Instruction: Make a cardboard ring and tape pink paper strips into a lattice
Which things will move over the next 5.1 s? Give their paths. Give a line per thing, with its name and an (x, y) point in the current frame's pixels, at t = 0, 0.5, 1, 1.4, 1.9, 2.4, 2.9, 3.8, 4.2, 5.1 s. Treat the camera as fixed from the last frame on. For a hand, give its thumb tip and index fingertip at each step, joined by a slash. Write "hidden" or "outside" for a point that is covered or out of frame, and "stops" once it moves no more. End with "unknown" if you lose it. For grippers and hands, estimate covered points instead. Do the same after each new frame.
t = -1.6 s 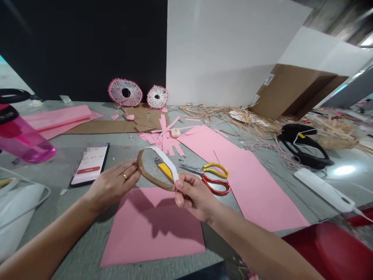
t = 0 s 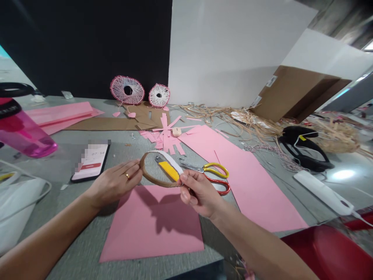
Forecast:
brown and white cardboard strip ring: (161, 168) (159, 164) (156, 162) (164, 164) (162, 165) (154, 161) (156, 163) (156, 162) (154, 163) (153, 166)
left hand: (131, 173)/(144, 175) (151, 181)/(147, 186) (142, 170)/(142, 176) (160, 182)/(161, 187) (157, 182)/(160, 189) (157, 184)/(158, 189) (150, 182)/(152, 189) (143, 177)/(145, 183) (139, 173)/(141, 179) (138, 169)/(136, 178)
right hand: (182, 173)/(181, 185) (189, 162)/(185, 160) (168, 191)/(160, 179) (162, 188)/(160, 196) (162, 189)/(160, 191) (166, 191)/(166, 197) (167, 191)/(167, 190) (171, 186)/(170, 187) (171, 185)/(171, 187) (169, 189)/(168, 188)

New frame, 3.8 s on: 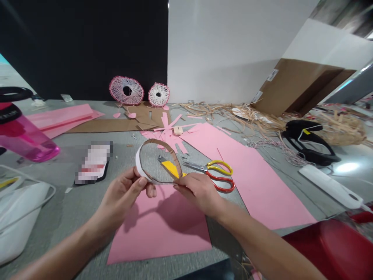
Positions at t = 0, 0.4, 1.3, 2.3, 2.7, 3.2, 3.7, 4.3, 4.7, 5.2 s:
brown and white cardboard strip ring: (159, 161) (157, 163) (156, 166) (157, 167) (155, 166) (155, 174) (152, 168) (150, 171) (150, 177) (150, 174)
left hand: (147, 176)/(149, 183) (143, 173)/(145, 179) (141, 169)/(139, 178) (141, 178)/(142, 189) (136, 171)/(138, 180) (137, 173)/(138, 183) (133, 166)/(132, 174) (129, 162)/(128, 171) (131, 167)/(131, 177) (130, 169)/(130, 182)
right hand: (175, 185)/(174, 186) (175, 184)/(175, 186) (173, 188)/(172, 187) (177, 182)/(172, 179) (173, 187)/(176, 189) (174, 189)/(170, 184) (170, 195)/(172, 194) (170, 196)/(171, 193) (176, 187)/(169, 181) (174, 188)/(168, 184)

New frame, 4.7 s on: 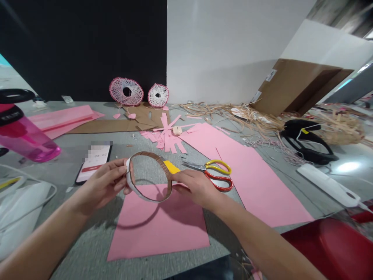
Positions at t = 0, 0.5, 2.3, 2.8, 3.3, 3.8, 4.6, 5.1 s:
brown and white cardboard strip ring: (149, 177) (150, 174) (149, 174) (164, 169) (163, 171) (163, 160) (157, 170) (154, 171)
right hand: (175, 186)/(168, 181) (173, 187)/(168, 183) (172, 192)/(175, 187) (162, 188)/(164, 191) (166, 190)/(166, 193) (166, 176)/(166, 177) (170, 202)/(171, 208) (179, 207)/(180, 213)

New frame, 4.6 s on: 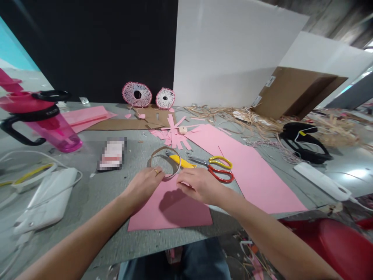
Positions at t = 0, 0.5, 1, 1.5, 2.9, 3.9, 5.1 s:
white tape roll with yellow core: (35, 175) (35, 175) (34, 177) (109, 148) (178, 183) (179, 181) (184, 189)
left hand: (159, 179)/(163, 181) (159, 178)/(162, 180) (43, 166)/(41, 165) (89, 154)/(93, 151) (180, 186)/(177, 198) (178, 179)/(183, 178) (187, 199)/(187, 201)
right hand: (178, 185)/(180, 190) (185, 191)/(186, 197) (186, 195)/(184, 200) (197, 170)/(192, 171) (186, 174)/(178, 166) (189, 163)/(184, 169) (193, 203)/(189, 194)

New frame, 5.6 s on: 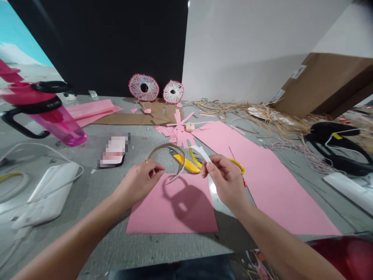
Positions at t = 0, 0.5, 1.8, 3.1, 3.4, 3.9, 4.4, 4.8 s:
brown and white cardboard strip ring: (166, 161) (175, 152) (181, 153) (184, 154) stops
white tape roll with yellow core: (200, 159) (205, 166) (197, 175) (198, 178) stops
left hand: (163, 173)/(166, 174) (180, 164)/(177, 169) (185, 169)/(183, 172) (188, 172)/(187, 174) (188, 174)/(187, 175) (188, 173)/(189, 175) (187, 172)/(188, 173) (184, 172)/(186, 174)
right hand: (206, 163)/(203, 168) (205, 162)/(205, 169) (191, 174)/(192, 174) (189, 174)/(192, 178) stops

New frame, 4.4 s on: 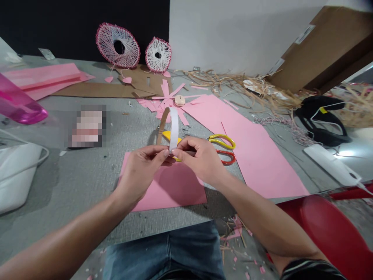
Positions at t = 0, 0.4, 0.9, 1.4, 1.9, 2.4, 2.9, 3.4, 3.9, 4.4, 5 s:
brown and white cardboard strip ring: (169, 129) (170, 130) (166, 130) (157, 134) (164, 135) (162, 135) (163, 135) (162, 135) (161, 135) (161, 133) (167, 132)
white tape roll with yellow core: (184, 156) (182, 156) (181, 157) (181, 158) (182, 160) (181, 161) (180, 162) (180, 162) (180, 162) (179, 156) (177, 159)
left hand: (172, 150)/(174, 151) (169, 150)/(171, 152) (172, 152)/(175, 158) (171, 147)/(171, 161) (172, 149)/(171, 152) (172, 148)/(170, 153) (170, 150)/(171, 154) (169, 150)/(171, 155) (169, 151)/(171, 155) (166, 149)/(168, 153) (168, 152)/(166, 146)
right hand: (173, 151)/(178, 156) (172, 153)/(177, 157) (172, 152)/(178, 157) (172, 156)/(176, 159) (173, 157)/(177, 160) (171, 157)/(175, 160) (170, 159)/(175, 162) (170, 158)/(175, 161) (172, 158)/(175, 162) (168, 156)/(174, 149) (170, 154)/(172, 150)

